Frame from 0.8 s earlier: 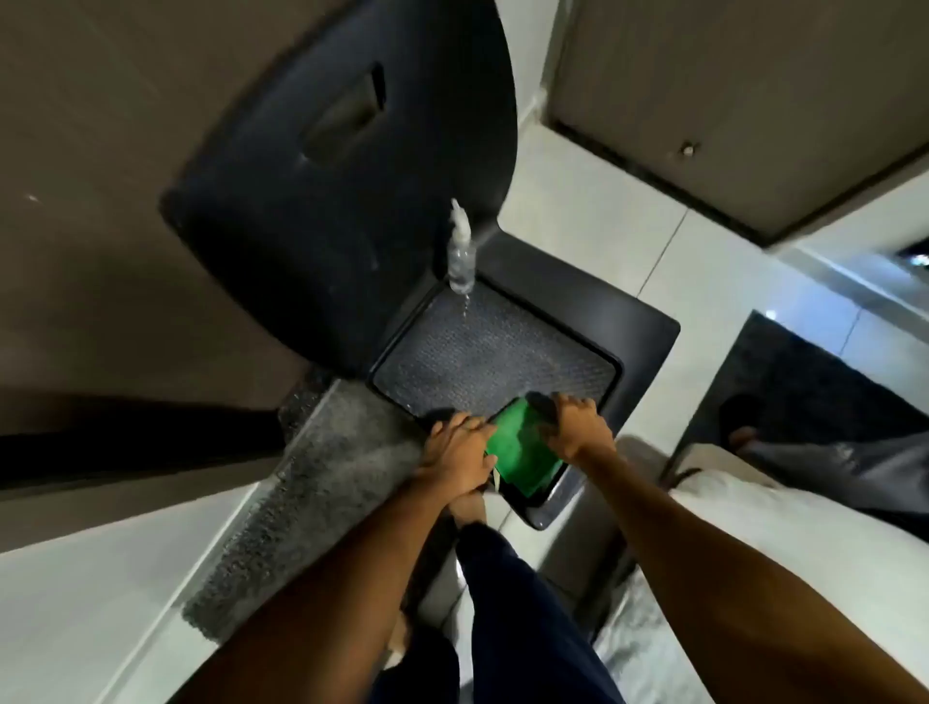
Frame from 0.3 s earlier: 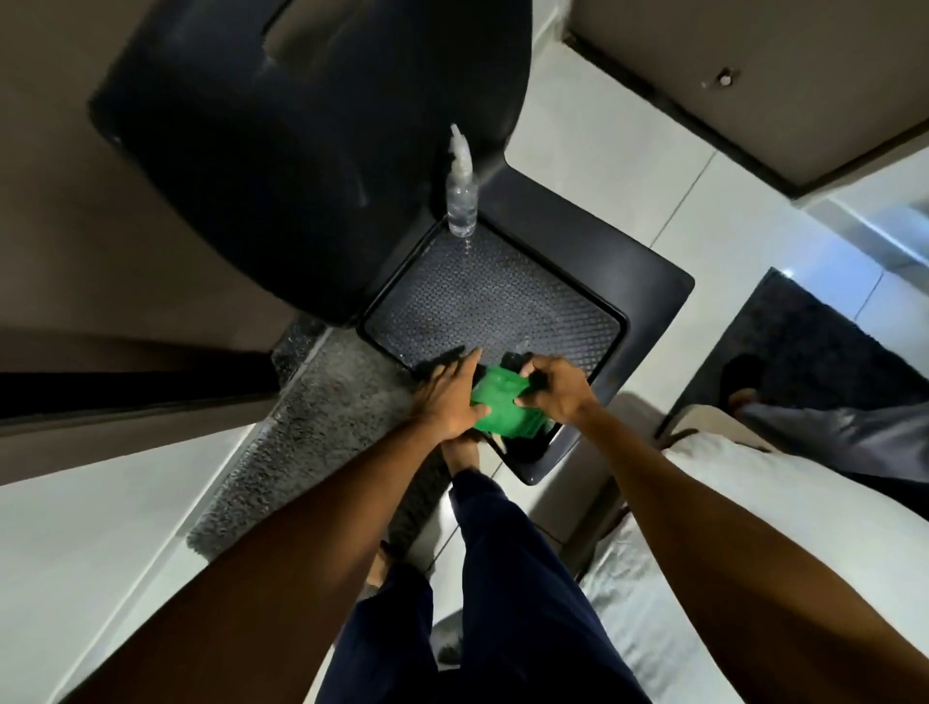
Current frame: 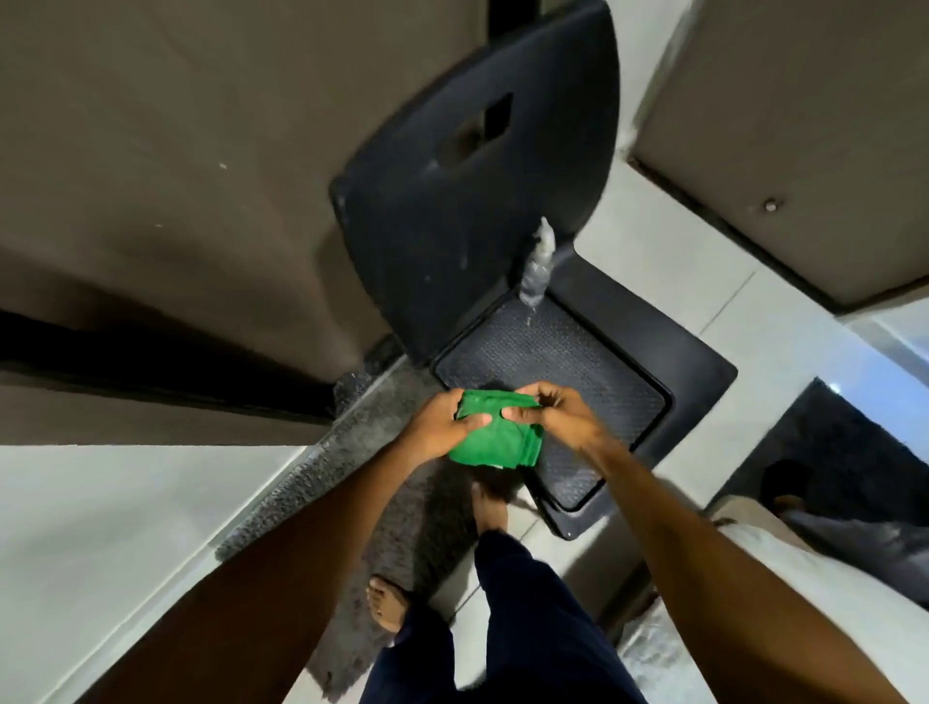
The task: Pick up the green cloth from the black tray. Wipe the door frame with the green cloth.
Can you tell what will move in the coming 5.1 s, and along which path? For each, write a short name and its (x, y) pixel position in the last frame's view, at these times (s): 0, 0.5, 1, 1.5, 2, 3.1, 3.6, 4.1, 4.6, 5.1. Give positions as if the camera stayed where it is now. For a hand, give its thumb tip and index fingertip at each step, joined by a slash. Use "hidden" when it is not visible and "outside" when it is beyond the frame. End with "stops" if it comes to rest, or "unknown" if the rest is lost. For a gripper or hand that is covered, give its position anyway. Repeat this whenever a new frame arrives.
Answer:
green cloth: (496, 428) (254, 390) hidden hidden hidden hidden hidden hidden hidden hidden
left hand: (484, 419)/(477, 408) (215, 395)/(139, 337) unknown
right hand: (508, 420)/(513, 405) (250, 338)/(268, 303) unknown

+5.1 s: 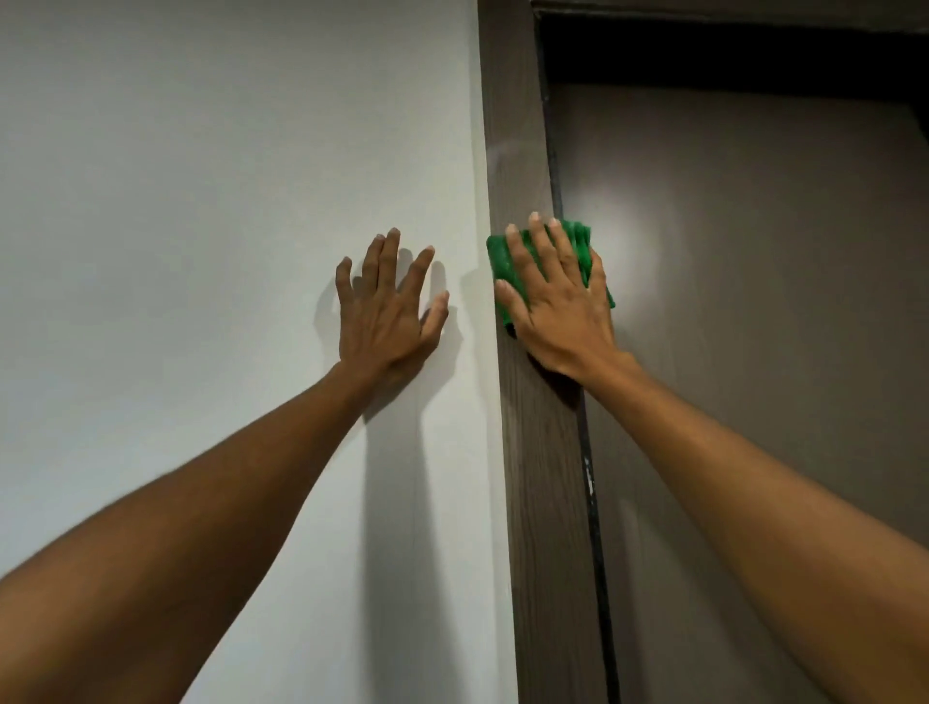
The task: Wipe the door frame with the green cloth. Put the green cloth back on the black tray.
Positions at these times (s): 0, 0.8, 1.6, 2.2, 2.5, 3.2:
green cloth: (549, 273) (524, 144) (557, 443) (578, 622) (611, 672) outside
left hand: (440, 295)/(422, 249) (442, 258)/(422, 210) (456, 493)/(441, 427) (534, 609)/(500, 562) (569, 672)/(536, 621) outside
right hand: (505, 283)/(520, 225) (478, 152)/(500, 98) (516, 463)/(542, 402) (570, 611)/(630, 548) (609, 658)/(630, 637) unknown

